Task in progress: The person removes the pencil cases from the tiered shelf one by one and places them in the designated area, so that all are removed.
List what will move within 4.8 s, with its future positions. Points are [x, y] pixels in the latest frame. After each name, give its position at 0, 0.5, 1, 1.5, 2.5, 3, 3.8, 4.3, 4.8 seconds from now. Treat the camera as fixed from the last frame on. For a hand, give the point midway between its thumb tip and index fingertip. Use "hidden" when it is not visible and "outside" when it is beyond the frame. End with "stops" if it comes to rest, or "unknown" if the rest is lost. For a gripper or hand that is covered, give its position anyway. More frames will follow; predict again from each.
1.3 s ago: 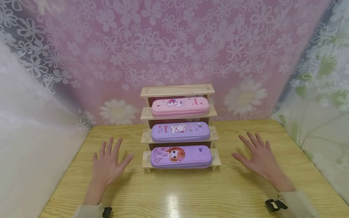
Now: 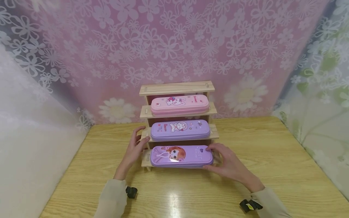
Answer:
purple pencil case with girl picture: [182, 156] [195, 158] [217, 158] [240, 154] [240, 131] [231, 135] [227, 136] stops
right hand: [209, 159] [218, 157] [241, 156] [265, 154] [261, 140] [245, 147] [237, 137] [213, 133] [205, 134]

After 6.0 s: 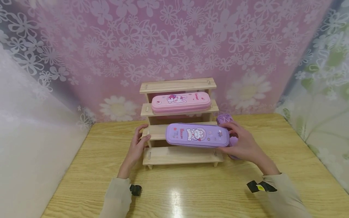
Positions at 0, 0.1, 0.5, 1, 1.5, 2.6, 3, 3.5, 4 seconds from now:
purple pencil case with bunny picture: [197, 135] [200, 135] [218, 135] [244, 132] [264, 129] [260, 131] [256, 134] [255, 133] [255, 131]
right hand: [222, 138] [225, 139] [242, 140] [269, 141] [286, 137] [273, 143] [269, 149] [268, 145] [252, 125]

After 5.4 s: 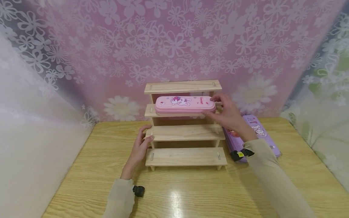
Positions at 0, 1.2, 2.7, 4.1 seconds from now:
pink pencil case with bunny picture: [185, 104] [200, 111] [272, 115] [290, 134]
right hand: [211, 107] [225, 118] [295, 130] [308, 144]

